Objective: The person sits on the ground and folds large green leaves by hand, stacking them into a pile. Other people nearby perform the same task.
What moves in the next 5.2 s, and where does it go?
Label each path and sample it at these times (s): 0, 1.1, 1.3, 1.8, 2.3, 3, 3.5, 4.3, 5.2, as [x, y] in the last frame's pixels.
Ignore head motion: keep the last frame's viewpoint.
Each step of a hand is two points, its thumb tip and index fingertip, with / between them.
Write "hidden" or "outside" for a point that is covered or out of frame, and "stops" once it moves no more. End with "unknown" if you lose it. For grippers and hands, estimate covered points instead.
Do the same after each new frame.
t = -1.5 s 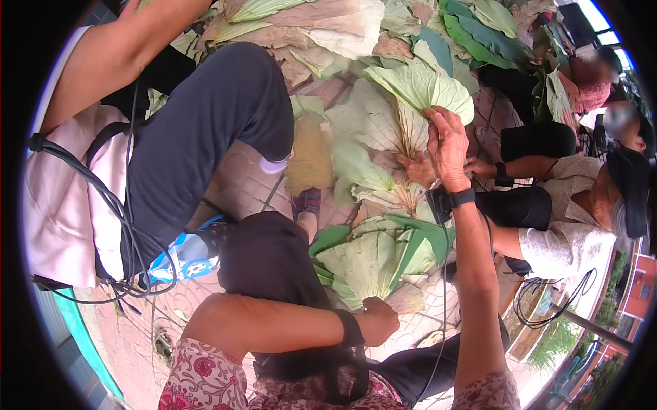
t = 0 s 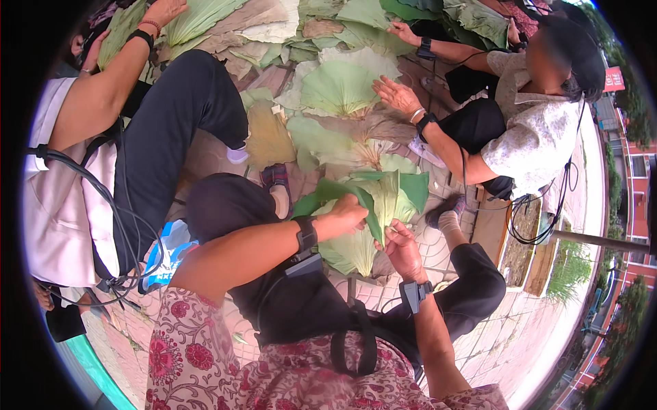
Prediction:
dark green leaf with pale underside: [361, 200] [395, 128] [409, 56] [359, 105] [359, 105] hidden hidden hidden hidden
pale green veined leaf: [347, 250] [347, 250] [347, 250] [347, 250] [347, 250] [351, 217] [358, 233] [356, 211] [372, 126]
left hand: [367, 211]/[366, 215] [376, 218]/[370, 233] [381, 231]/[375, 244] [375, 238]/[369, 243] [371, 264]/[366, 267] [375, 263]/[369, 265] [360, 245]/[377, 228] [375, 206]/[365, 195] [356, 240]/[359, 230]
right hand: [388, 231]/[387, 223] [419, 120]/[413, 124] [384, 83]/[383, 76] [344, 182]/[346, 173] [368, 233]/[368, 223] [368, 252]/[372, 246] [372, 264]/[373, 253] [407, 238]/[403, 236] [393, 132]/[392, 138]

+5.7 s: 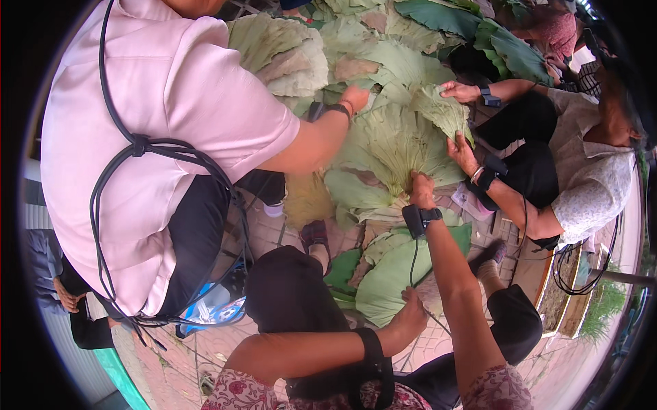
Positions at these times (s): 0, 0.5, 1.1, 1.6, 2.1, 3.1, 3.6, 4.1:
grey-brown dried leaf: hidden hidden [443, 272] [448, 257] [442, 263] [433, 199] [430, 185] [451, 88]
right hand: [412, 168]/[411, 170] [433, 237]/[433, 237] [428, 282]/[430, 286] [452, 262]/[442, 272] [447, 258]/[451, 273] [454, 195]/[460, 205] [460, 181]/[459, 171] [502, 78]/[512, 69]

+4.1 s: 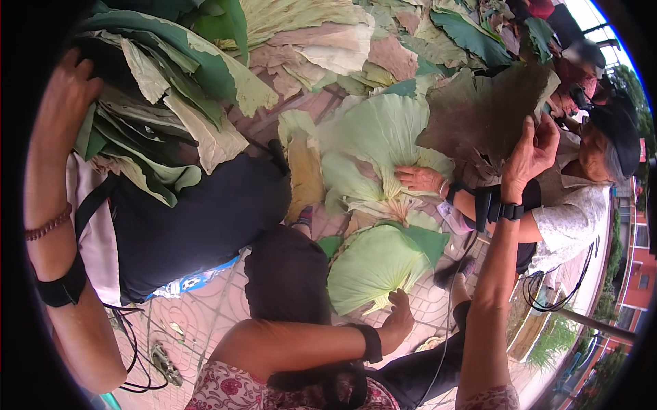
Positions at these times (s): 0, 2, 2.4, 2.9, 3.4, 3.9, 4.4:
grey-brown dried leaf: [483, 113] [382, 170] [382, 170] [382, 170] [382, 170] hidden hidden
bright green fan-shaped leaf: [375, 266] [368, 257] [394, 270] [450, 148] [390, 153] stops
tan wrinkled dried leaf: [305, 174] [305, 174] [305, 174] [305, 174] [305, 174] [302, 163] [453, 228]
left hand: [392, 321]/[394, 307] [380, 319]/[381, 311] [368, 325]/[371, 314] [382, 317]/[385, 305] [378, 321]/[388, 309] [386, 325]/[388, 312] [421, 366]/[424, 363]
right hand: [526, 119]/[536, 114] [382, 281]/[382, 280] [409, 289]/[409, 280] [475, 179]/[474, 171] [372, 202]/[381, 188] [325, 212]/[326, 189] [456, 260]/[454, 236]

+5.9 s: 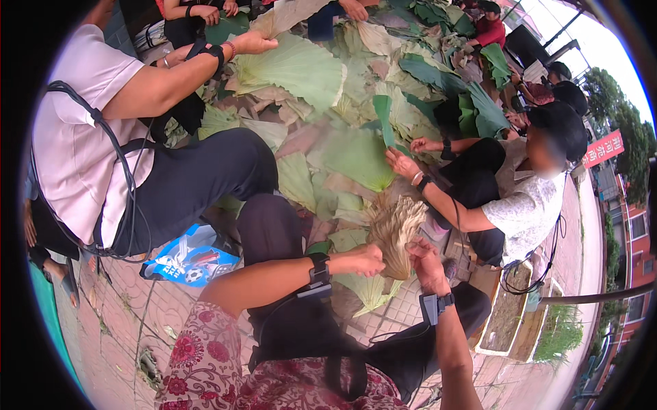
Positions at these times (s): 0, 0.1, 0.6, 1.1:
tan wrinkled dried leaf: [395, 231] [388, 222] [403, 142] [382, 160]
left hand: [384, 268]/[377, 272] [384, 281]/[377, 281] [393, 286]/[390, 286] [381, 303]/[382, 302]
right hand: [410, 246]/[411, 242] [405, 233]/[408, 228] [423, 155]/[425, 152] [329, 226]/[326, 211]

